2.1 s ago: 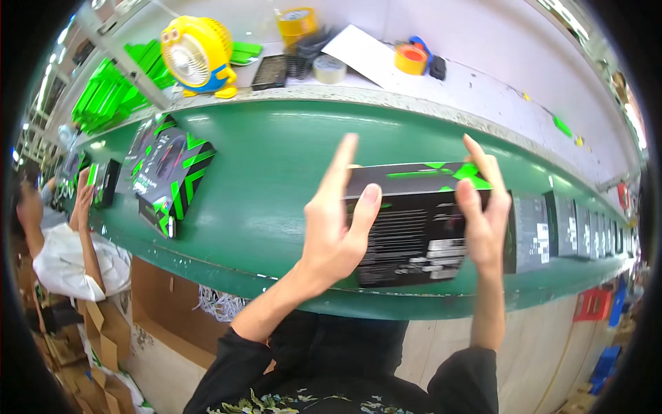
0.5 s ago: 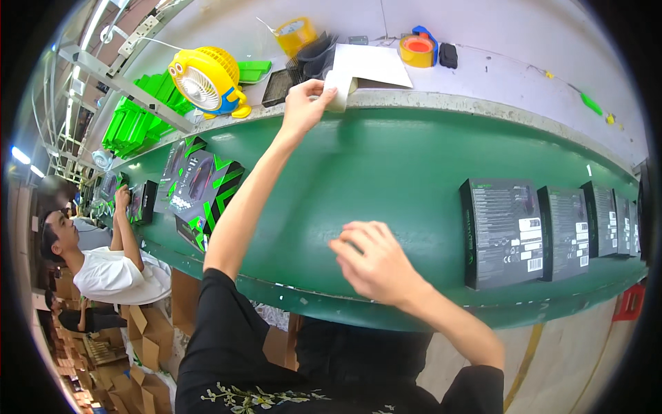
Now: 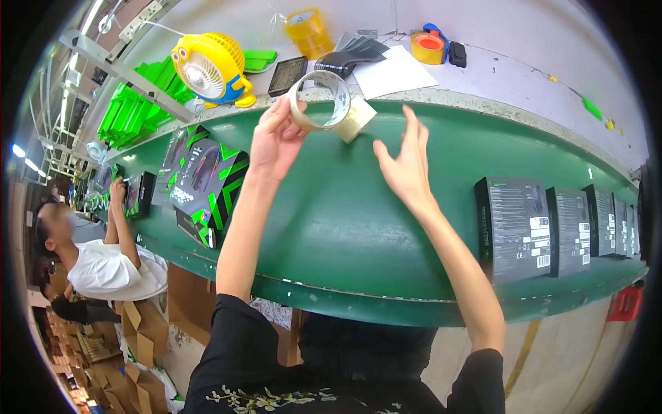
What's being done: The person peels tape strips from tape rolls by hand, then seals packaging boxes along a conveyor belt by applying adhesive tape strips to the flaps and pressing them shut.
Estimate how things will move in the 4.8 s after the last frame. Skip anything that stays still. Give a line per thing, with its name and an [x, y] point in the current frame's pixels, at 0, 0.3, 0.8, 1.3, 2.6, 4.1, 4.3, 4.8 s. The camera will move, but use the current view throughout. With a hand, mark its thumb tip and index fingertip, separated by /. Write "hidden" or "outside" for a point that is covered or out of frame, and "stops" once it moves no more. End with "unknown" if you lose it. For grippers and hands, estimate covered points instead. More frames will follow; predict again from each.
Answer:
white tape roll: [320, 100] [272, 143] [260, 149] [248, 152] [266, 167] [277, 169] [279, 169] [273, 170]
bunch of black adhesive strip sheets: [350, 57] [350, 57] [350, 57] [319, 52] [492, 57] [479, 54] stops
white paper sheet: [395, 73] [395, 73] [395, 73] [395, 73] [395, 73] [479, 66] [472, 65] [491, 73]
left hand: [283, 101]/[294, 94] [236, 146]/[249, 143] [238, 160]/[248, 156] [226, 167]/[232, 161] [236, 185]/[243, 180] [255, 190]/[257, 185] [251, 189]/[257, 177] [244, 191]/[252, 184]
right hand: [381, 141]/[409, 107] [328, 150]/[327, 112] [336, 100]/[346, 50] [335, 54]/[334, 42] [501, 66]/[504, 50] [500, 87]/[505, 91] [490, 87]/[515, 83] [472, 80]/[494, 70]

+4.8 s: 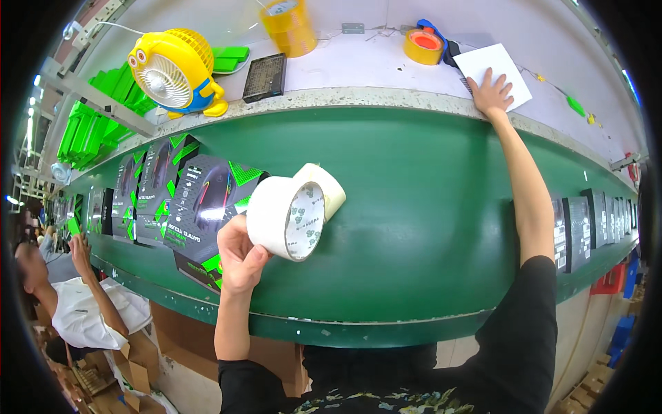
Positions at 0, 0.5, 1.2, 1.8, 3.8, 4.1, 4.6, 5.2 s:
white tape roll: [286, 217] [273, 208] [263, 189] [261, 206] [156, 360] [193, 370] [263, 377] outside
clear yellowish tape roll: [324, 190] [324, 190] [324, 190] [324, 190] [309, 386] [279, 400] outside [299, 394]
white paper sheet: [492, 77] [480, 92] [475, 87] [476, 90] hidden hidden hidden hidden
left hand: [255, 249]/[257, 231] [244, 238]/[250, 213] [236, 219]/[239, 192] [230, 238]/[235, 212] [192, 389]/[141, 351] [239, 408]/[191, 365] [277, 403]/[262, 387] outside
right hand: [467, 78]/[489, 68] [456, 78]/[464, 64] [464, 85]/[474, 80] [454, 57]/[457, 46] [297, 402]/[289, 345] [233, 392]/[236, 393] [294, 398]/[320, 407] [265, 367]/[291, 378]

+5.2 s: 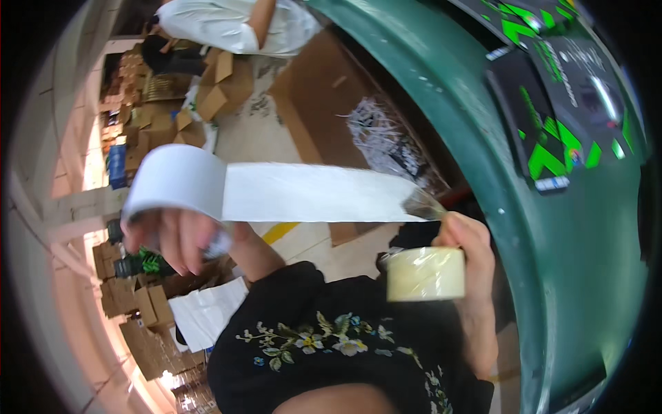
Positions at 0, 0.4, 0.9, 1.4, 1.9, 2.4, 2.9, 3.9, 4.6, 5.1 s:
white tape roll: [178, 195] [226, 110] [309, 125] [366, 183] [336, 169] [353, 180] [317, 166] [312, 148] stops
clear yellowish tape roll: [425, 274] [469, 305] [395, 207] [396, 209] [396, 196] [389, 198] [360, 192] [361, 228] [388, 253] [423, 287]
peeled tape strip with white paper end: [326, 193] [388, 202] [367, 162] [387, 168] [370, 153] [387, 163] [386, 160] [351, 170] [354, 177] [366, 205]
left hand: [133, 241]/[140, 268] [199, 121]/[231, 94] [323, 141]/[326, 118] [385, 197]/[372, 176] [357, 171]/[345, 162] [366, 178]/[353, 168] [345, 171]/[324, 160] [333, 143]/[309, 141] [328, 147]/[307, 143] [332, 142]/[308, 135]
right hand: [448, 221]/[451, 256] [493, 265]/[479, 288] [394, 175]/[385, 185] [394, 182]/[403, 157] [399, 187]/[406, 201] [391, 193]/[399, 202] [360, 198]/[369, 199] [351, 242]/[366, 235] [378, 277]/[386, 270] [405, 321]/[422, 303]

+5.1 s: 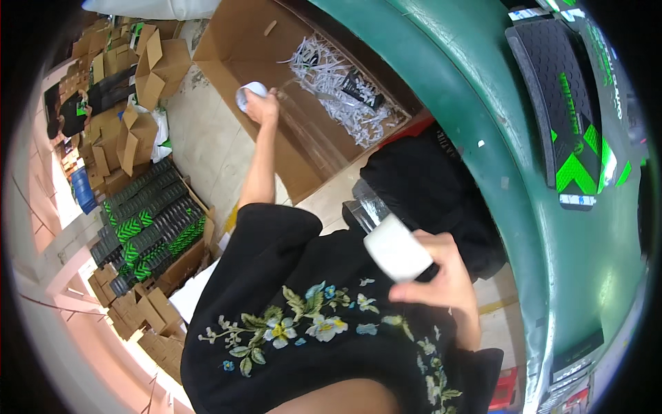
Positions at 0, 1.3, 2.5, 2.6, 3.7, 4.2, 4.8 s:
white tape roll: [251, 96] [268, 78] [268, 91] [245, 80] [373, 24] [383, 25] [383, 25]
clear yellowish tape roll: [398, 248] [372, 243] [413, 242] [409, 236] [384, 196] [362, 166] [353, 135]
peeled tape strip with white paper end: [321, 150] [318, 140] [337, 141] [336, 139] hidden hidden hidden
left hand: [277, 86]/[249, 86] [290, 82]/[278, 70] [278, 82]/[274, 82] [264, 78]/[256, 74] [375, 75]/[388, 35] [338, 118]/[348, 138] [327, 93]/[321, 105]
right hand: [382, 294]/[401, 268] [348, 266]/[363, 268] [397, 260]/[410, 261] [392, 254]/[408, 256] [364, 216]/[377, 198] [343, 192]/[361, 171] [322, 138]/[337, 144]

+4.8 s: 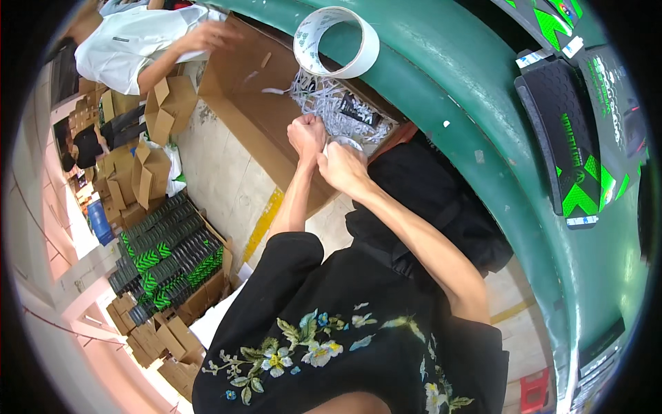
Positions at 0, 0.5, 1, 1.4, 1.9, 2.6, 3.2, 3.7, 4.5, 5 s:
clear yellowish tape roll: [344, 151] [354, 143] [345, 152] [355, 159] [309, 182] [373, 226] [532, 254] hidden hidden hidden
black and green gaming mouse box: [590, 129] [590, 129] [590, 129] [590, 129] [590, 129] [590, 129] [590, 129] [590, 129] [594, 180] [596, 204]
peeled tape strip with white paper end: hidden hidden [308, 146] [332, 153] [334, 139] [303, 128] hidden hidden hidden hidden
small white adhesive liner strip: hidden hidden hidden hidden hidden hidden hidden hidden [572, 272] [572, 286]
left hand: [318, 117]/[314, 130] [326, 107]/[326, 114] [276, 107]/[291, 96] [331, 162]/[340, 139] [324, 118]/[335, 111] [293, 138]/[289, 129] [393, 122]/[377, 38] unknown
right hand: [316, 157]/[331, 162] [330, 159]/[338, 164] [328, 184]/[345, 182] [342, 188]/[360, 189] [311, 214]/[323, 205] [390, 256]/[401, 261] [476, 289]/[497, 283] unknown

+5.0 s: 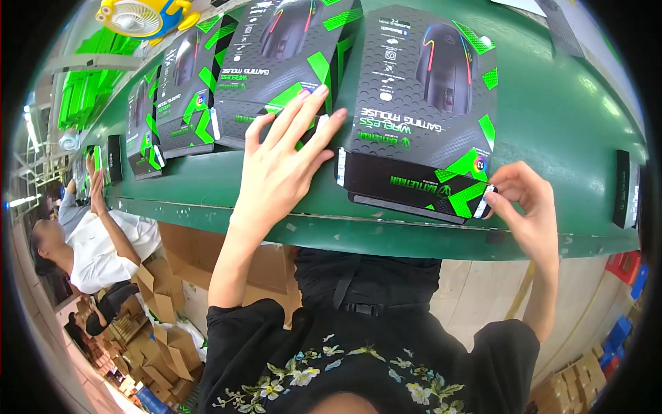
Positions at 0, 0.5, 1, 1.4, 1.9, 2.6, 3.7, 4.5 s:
black and green gaming mouse box: [422, 116] [428, 116] [436, 116] [436, 118] [438, 122] [438, 122] [548, 154] [567, 240]
small white adhesive liner strip: [484, 202] [487, 201] [493, 204] [427, 278] hidden hidden hidden hidden
small white adhesive liner strip: [341, 168] [345, 165] [350, 171] [350, 170] [338, 188] hidden hidden hidden
left hand: [321, 150]/[336, 110] [336, 157]/[342, 137] [345, 157]/[342, 146] [344, 154]/[347, 143] [308, 190]/[314, 185] [271, 225]/[285, 193] [547, 140]/outside [501, 366]/[545, 273]
right hand: [490, 194]/[494, 187] [495, 191]/[504, 186] [506, 199]/[513, 192] [439, 276]/[447, 273] [322, 321]/[311, 297] [549, 231]/[567, 193] [630, 223]/[633, 173] [594, 345]/[623, 242]

